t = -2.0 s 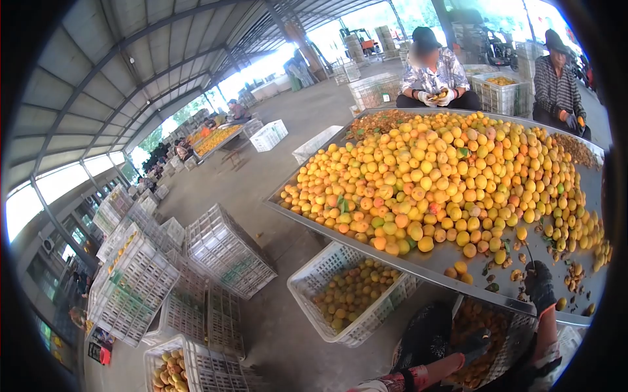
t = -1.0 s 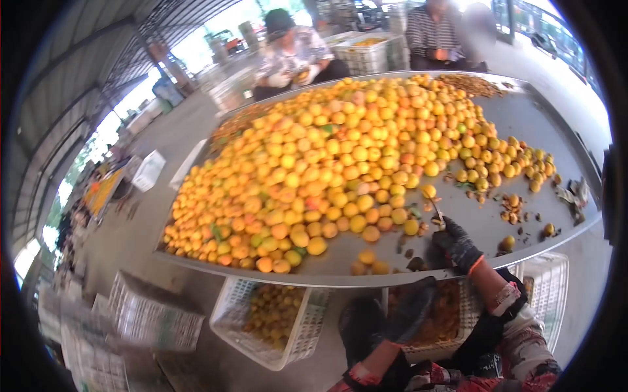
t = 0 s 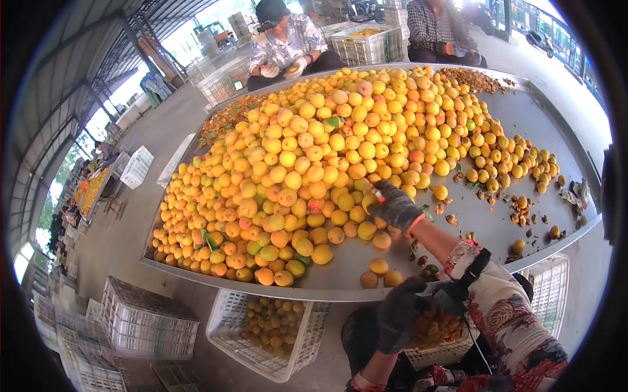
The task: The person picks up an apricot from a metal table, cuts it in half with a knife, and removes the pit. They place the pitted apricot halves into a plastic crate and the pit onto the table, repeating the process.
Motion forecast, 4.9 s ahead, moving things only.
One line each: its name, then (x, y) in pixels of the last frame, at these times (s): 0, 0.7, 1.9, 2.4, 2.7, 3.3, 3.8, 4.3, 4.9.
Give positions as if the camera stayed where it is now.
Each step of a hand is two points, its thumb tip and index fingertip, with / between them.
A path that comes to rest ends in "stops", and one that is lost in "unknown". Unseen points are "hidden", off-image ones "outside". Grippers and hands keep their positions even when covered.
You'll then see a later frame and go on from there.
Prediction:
curved knife with pitting scoop: (377, 194) (433, 275) (463, 310) (470, 312) (475, 313) (480, 322) (475, 329) (470, 316) (461, 309)
yellow apricot: hidden (388, 304) (441, 303) (450, 305) (456, 309) (459, 319) (457, 327) (462, 310) (446, 301)
left hand: (411, 298)/(417, 283) (391, 312)/(373, 293) (437, 320)/(434, 288) (445, 321)/(444, 291) (461, 324)/(440, 290) (462, 337)/(450, 299) (455, 343)/(456, 314) (461, 320)/(458, 297) (452, 310)/(443, 299)
right hand: (372, 211)/(377, 190) (429, 288)/(421, 272) (464, 334)/(465, 317) (469, 335)/(472, 309) (469, 339)/(471, 318) (477, 347)/(479, 330) (474, 355)/(470, 342) (464, 344)/(465, 323) (452, 345)/(452, 319)

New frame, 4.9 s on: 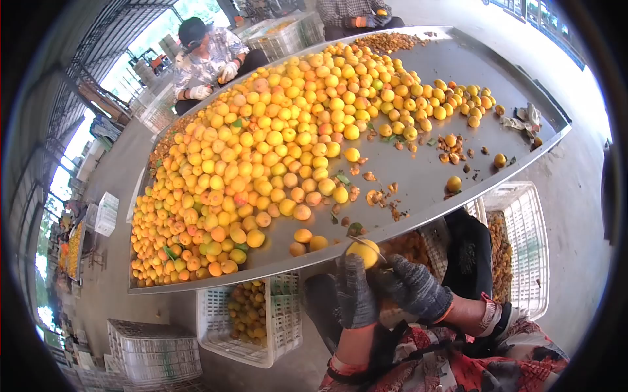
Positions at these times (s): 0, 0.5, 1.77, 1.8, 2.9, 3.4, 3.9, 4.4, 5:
curved knife with pitting scoop: (383, 259) (383, 257) (389, 256) (389, 256) (381, 267) (388, 259) (381, 261) (385, 262) (384, 272)
left hand: (372, 262)/(358, 252) (364, 258)/(358, 247) (357, 255)/(353, 242) (359, 256)/(353, 241) (368, 262)/(357, 252) (385, 267)/(370, 250) (354, 257)/(349, 248) (368, 267)/(361, 249) (377, 269)/(363, 252)
right hand: (386, 297)/(378, 271) (391, 289)/(380, 273) (399, 279)/(388, 259) (402, 279)/(390, 260) (387, 292)/(377, 273) (403, 287)/(387, 273) (387, 291)/(377, 267) (399, 290)/(385, 276) (399, 295)/(382, 283)

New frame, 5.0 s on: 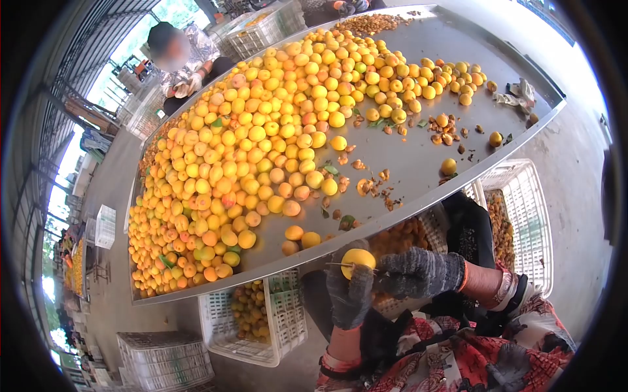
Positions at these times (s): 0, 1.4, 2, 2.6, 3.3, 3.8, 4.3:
curved knife with pitting scoop: (378, 270) (408, 269) (390, 256) (387, 264) (400, 255) (397, 255) (407, 235)
yellow apricot: (358, 264) (331, 260) hidden hidden hidden hidden (366, 258)
left hand: (370, 267)/(353, 250) (321, 262)/(330, 250) unknown
right hand: (395, 293)/(376, 282) (417, 289)/(407, 279) (390, 297)/(376, 250) (392, 310)/(372, 270) (393, 293)/(382, 250) (391, 286)/(381, 255) (420, 249)/(417, 232)

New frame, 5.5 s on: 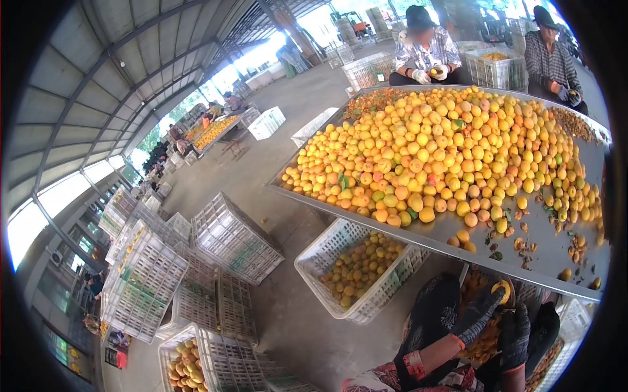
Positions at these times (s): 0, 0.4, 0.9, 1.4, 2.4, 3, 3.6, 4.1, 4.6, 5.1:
curved knife with pitting scoop: (512, 303) (510, 312) (507, 325) (507, 325) (516, 326) (500, 321) (501, 314) (499, 313) (499, 308) (496, 312)
yellow apricot: (501, 292) (499, 306) (496, 318) (498, 319) (496, 305) (492, 305) (496, 303) stops
left hand: (498, 294)/(497, 283) (499, 307)/(499, 292) (493, 318)/(495, 302) (492, 318)/(496, 302) (484, 304)/(501, 296) (481, 300)/(493, 296) (491, 297)/(496, 298) (490, 295)/(497, 295) (499, 300)/(496, 294) (499, 297)/(497, 295)
right hand: (507, 320)/(516, 304) (504, 327)/(510, 315) (500, 342)/(508, 325) (502, 341)/(506, 327) (507, 350)/(520, 331) (493, 341)/(501, 326) (496, 332)/(508, 312) (491, 331)/(503, 312) (490, 334)/(495, 317) (486, 337)/(489, 322)

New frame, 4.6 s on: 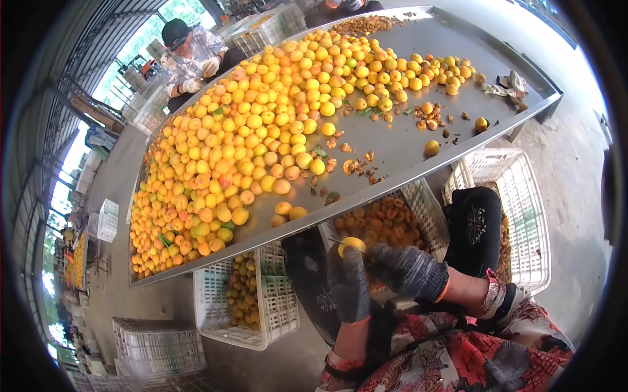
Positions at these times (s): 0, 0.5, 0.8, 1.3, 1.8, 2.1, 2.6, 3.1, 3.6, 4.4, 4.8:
curved knife with pitting scoop: (363, 252) (366, 255) (366, 256) (355, 247) (425, 214) (409, 211) (399, 216) (385, 224) (364, 234) (425, 191) (422, 202)
yellow apricot: (351, 248) (352, 248) (354, 250) (355, 255) (357, 263) hidden hidden hidden (335, 250) (362, 263) (362, 260)
left hand: (351, 249)/(347, 243) (349, 245)/(351, 241) (341, 246)/(349, 244) (351, 245)/(356, 238) (357, 257)/(356, 250) (352, 256)/(351, 244) (343, 266)/(347, 256) (355, 249)/(350, 235) (334, 257)/(326, 241) (379, 260)/(364, 245) (342, 257)/(352, 244)
right hand: (378, 280)/(365, 264) (379, 282)/(366, 269) (378, 274)/(372, 258) (373, 272)/(361, 256) (428, 228)/(423, 223) (405, 222)/(406, 213) (382, 230)/(380, 223) (383, 241)/(378, 231) (363, 245)/(359, 258) (378, 219)/(385, 201) (394, 210)/(389, 197)

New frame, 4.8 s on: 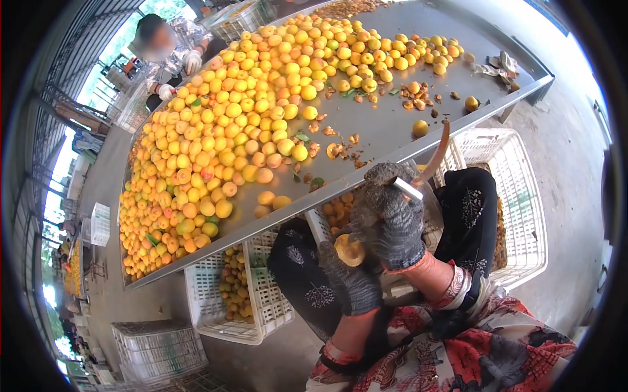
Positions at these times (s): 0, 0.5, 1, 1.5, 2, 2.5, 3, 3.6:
curved knife with pitting scoop: (411, 186) (369, 166) (407, 162) (350, 194) (407, 161) (400, 147) (359, 164) (342, 130)
yellow apricot: (349, 250) (359, 253) (360, 242) (360, 250) (360, 237) (333, 218) (319, 211) (330, 215)
left hand: (328, 248)/(338, 233) (373, 248)/(354, 234) (370, 238)/(364, 226) (374, 247)/(359, 227) (347, 230)/(351, 212) (310, 213)/(315, 207) (298, 202)/(304, 200) (309, 207)/(314, 197)
right hand: (380, 196)/(374, 182) (358, 187)/(342, 176) (384, 177)/(376, 166) (337, 225)/(330, 213) (382, 173)/(374, 166) (370, 159)/(356, 149) (315, 186)/(313, 172) (322, 145)/(323, 145)

